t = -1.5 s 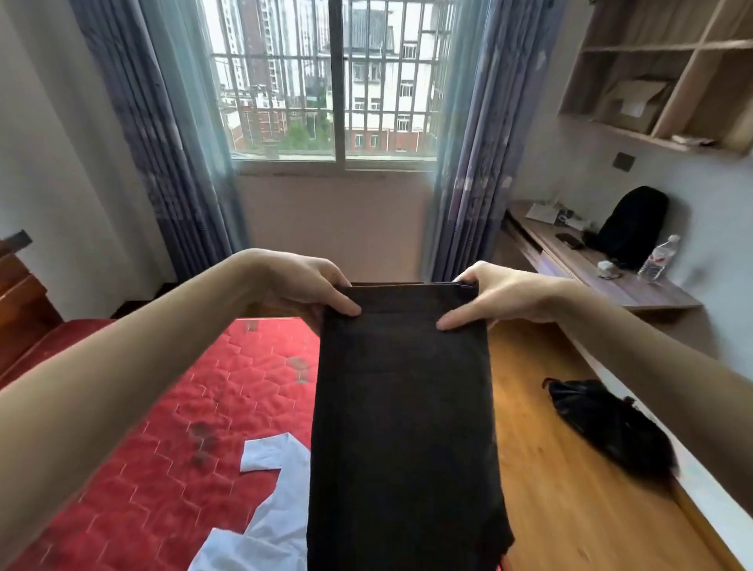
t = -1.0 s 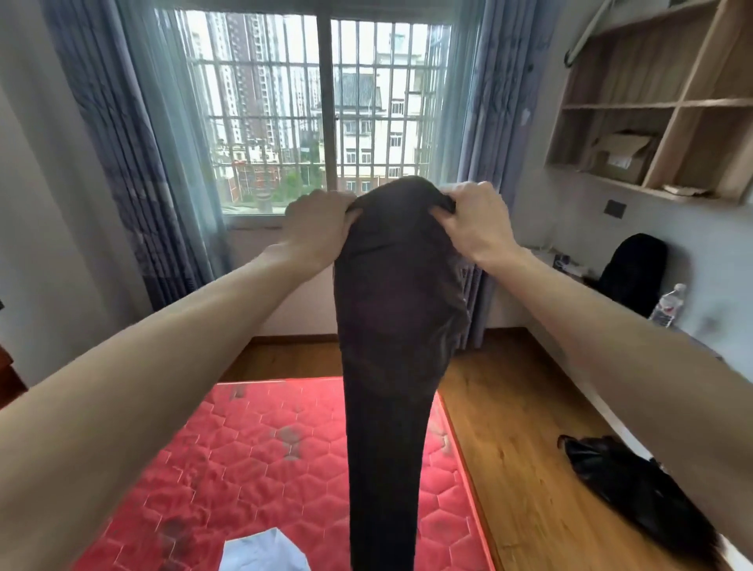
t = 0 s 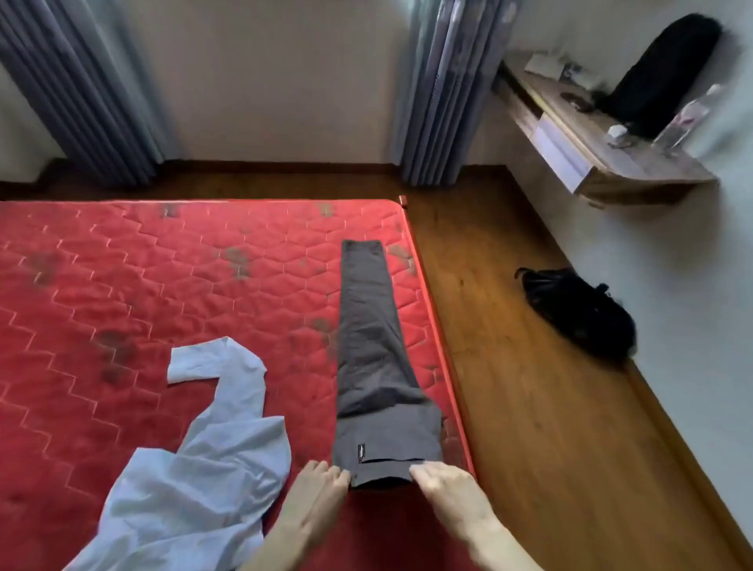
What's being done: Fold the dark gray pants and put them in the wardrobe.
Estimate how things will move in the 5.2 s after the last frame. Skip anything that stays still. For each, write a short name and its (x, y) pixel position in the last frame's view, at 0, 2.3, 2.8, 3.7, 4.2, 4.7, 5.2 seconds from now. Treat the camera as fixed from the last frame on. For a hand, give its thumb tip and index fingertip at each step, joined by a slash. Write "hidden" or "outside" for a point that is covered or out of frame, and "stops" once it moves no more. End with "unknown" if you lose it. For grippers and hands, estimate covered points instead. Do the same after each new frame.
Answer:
dark gray pants: (376, 371) (378, 431) (378, 427) (380, 421) (377, 420) (375, 425) (375, 430)
left hand: (326, 540)/(330, 518) (349, 531)/(344, 552) (320, 496)/(328, 512) (330, 539)/(358, 505) (340, 522)/(361, 495) (356, 491)/(351, 517) (347, 467)/(347, 470)
right hand: (435, 493)/(424, 497) (414, 529)/(420, 533) (415, 498)/(424, 518) (421, 556)/(403, 500) (429, 508)/(410, 477) (429, 491)/(428, 499) (423, 463)/(427, 474)

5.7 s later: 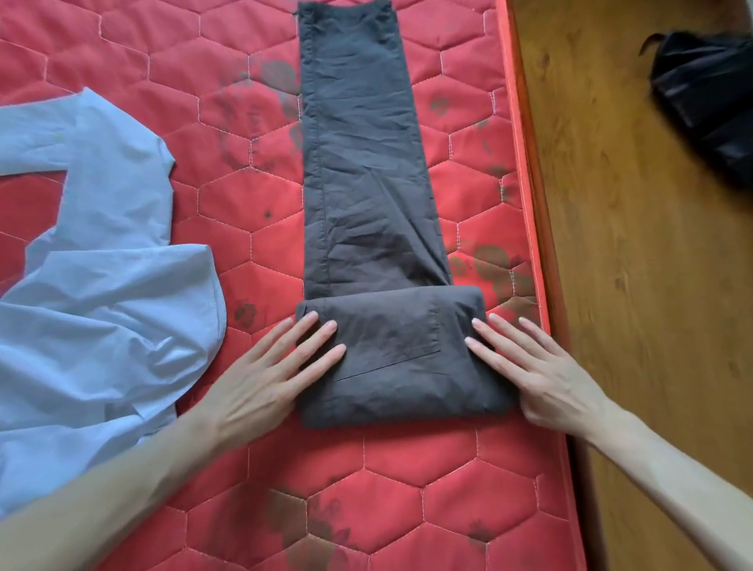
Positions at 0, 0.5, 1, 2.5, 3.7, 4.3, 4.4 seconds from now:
dark gray pants: (386, 265) (383, 277) (373, 283) (364, 270) (359, 266) (352, 279) (355, 272)
left hand: (283, 378)/(333, 341) (310, 383)/(336, 333) (271, 301)/(319, 301) (323, 369)/(337, 316) (313, 356)/(320, 286) (275, 316)/(264, 281) (268, 290)/(248, 261)
right hand: (532, 382)/(471, 335) (481, 385)/(459, 340) (476, 297)/(482, 284) (431, 340)/(424, 307) (402, 346)/(406, 271) (427, 304)/(444, 259) (432, 278)/(464, 221)

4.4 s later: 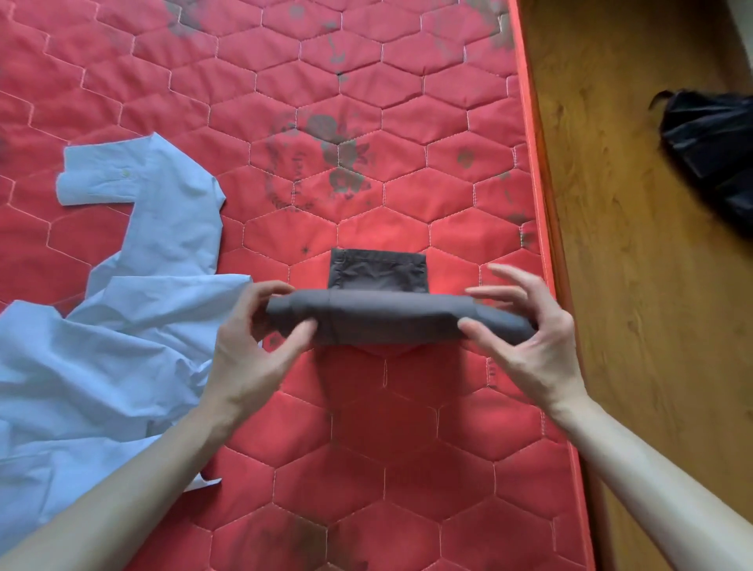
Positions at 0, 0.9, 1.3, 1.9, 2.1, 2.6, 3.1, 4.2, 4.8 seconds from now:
dark gray pants: (391, 312) (377, 274) (377, 287) hidden hidden hidden hidden hidden hidden
left hand: (311, 324)/(295, 296) (352, 281)/(342, 275) (341, 301)/(330, 275) unknown
right hand: (461, 321)/(491, 271) (399, 267)/(447, 259) (413, 286)/(485, 242) unknown

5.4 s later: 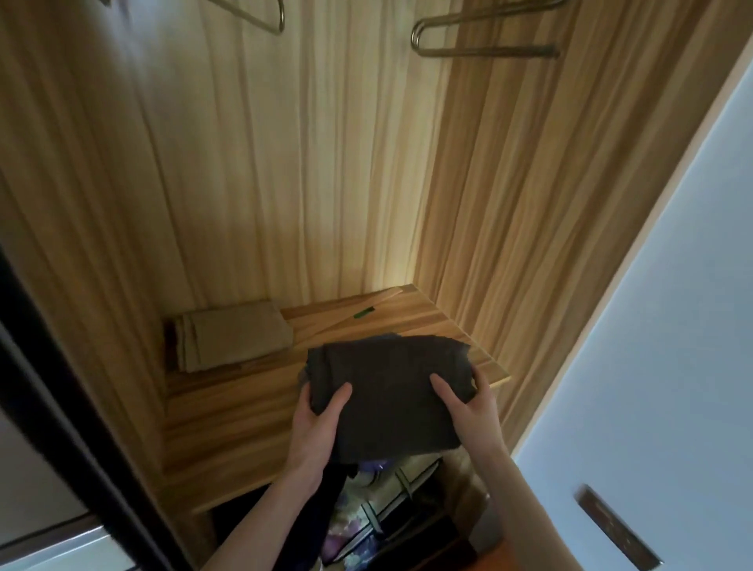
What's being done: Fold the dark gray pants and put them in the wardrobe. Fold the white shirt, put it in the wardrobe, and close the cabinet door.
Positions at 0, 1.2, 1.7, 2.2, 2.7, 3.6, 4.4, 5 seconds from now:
dark gray pants: (388, 396) (373, 368) (371, 373) (356, 384) (356, 384) hidden hidden hidden
left hand: (350, 381)/(330, 369) (362, 362)/(342, 342) (365, 364)/(341, 346) (278, 423)/(247, 401) unknown
right hand: (432, 379)/(454, 362) (383, 348)/(390, 320) (381, 354)/(386, 332) (319, 392)/(317, 358) outside unknown

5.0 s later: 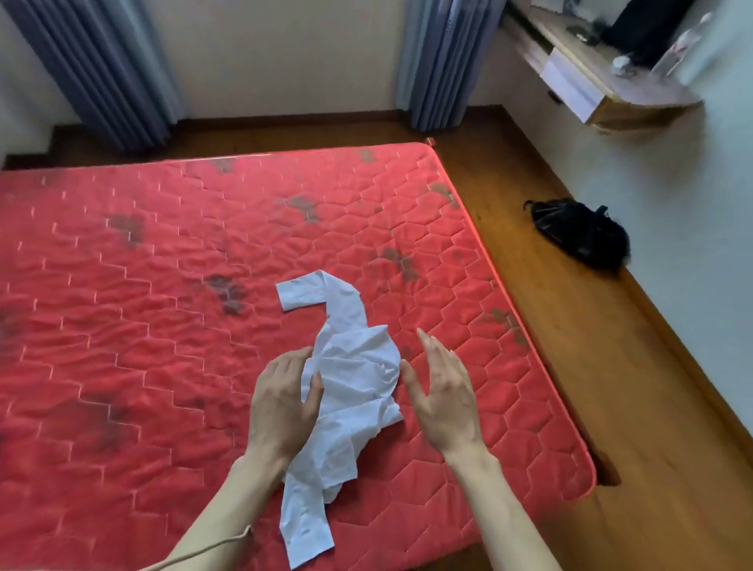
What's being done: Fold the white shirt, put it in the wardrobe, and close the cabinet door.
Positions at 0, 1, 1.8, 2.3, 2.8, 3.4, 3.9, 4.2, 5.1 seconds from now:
white shirt: (344, 394) (335, 393) (389, 312) (407, 217) (455, 222) (422, 280) (311, 327) (303, 323) (332, 233)
left hand: (316, 374)/(312, 352) (304, 422)/(309, 429) (235, 185)/(244, 222) (295, 104)/(262, 81) (444, 192)/(412, 161) (365, 190)/(351, 208) (379, 214)/(372, 185) (335, 221)/(311, 178) (249, 73)/(243, 71)
right hand: (404, 365)/(420, 331) (348, 414)/(359, 419) (443, 262)/(439, 277) (493, 111)/(473, 138) (536, 25)/(504, 32) (524, 111)/(507, 127) (361, 213)/(352, 230) (370, 200)/(367, 210) (431, 64)/outside

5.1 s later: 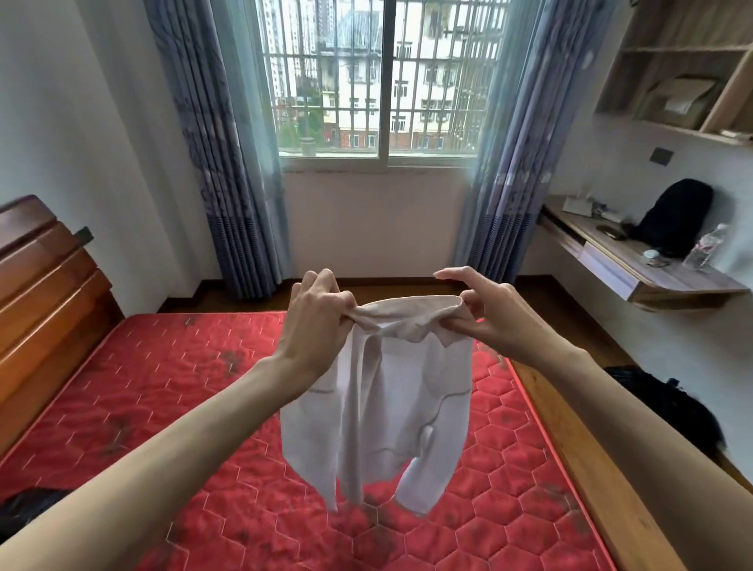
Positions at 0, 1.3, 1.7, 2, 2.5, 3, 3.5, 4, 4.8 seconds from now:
white shirt: (382, 400) (381, 371) (383, 375) (395, 418) (368, 489) (357, 506) (358, 514) (361, 507) (390, 474)
left hand: (352, 315)/(349, 315) (307, 307)/(315, 308) (299, 341)/(288, 347) (283, 333)/(281, 368) (308, 418)/(295, 434) (315, 434)/(309, 444) (360, 506)/(364, 490) (397, 487)/(393, 478) (407, 419)/(407, 418)
right hand: (440, 320)/(435, 290) (486, 288)/(477, 280) (494, 329)/(498, 337) (499, 341)/(488, 365) (432, 406)/(440, 414) (409, 431)/(415, 432) (441, 485)/(453, 480) (482, 513)/(487, 519) (541, 475)/(547, 477)

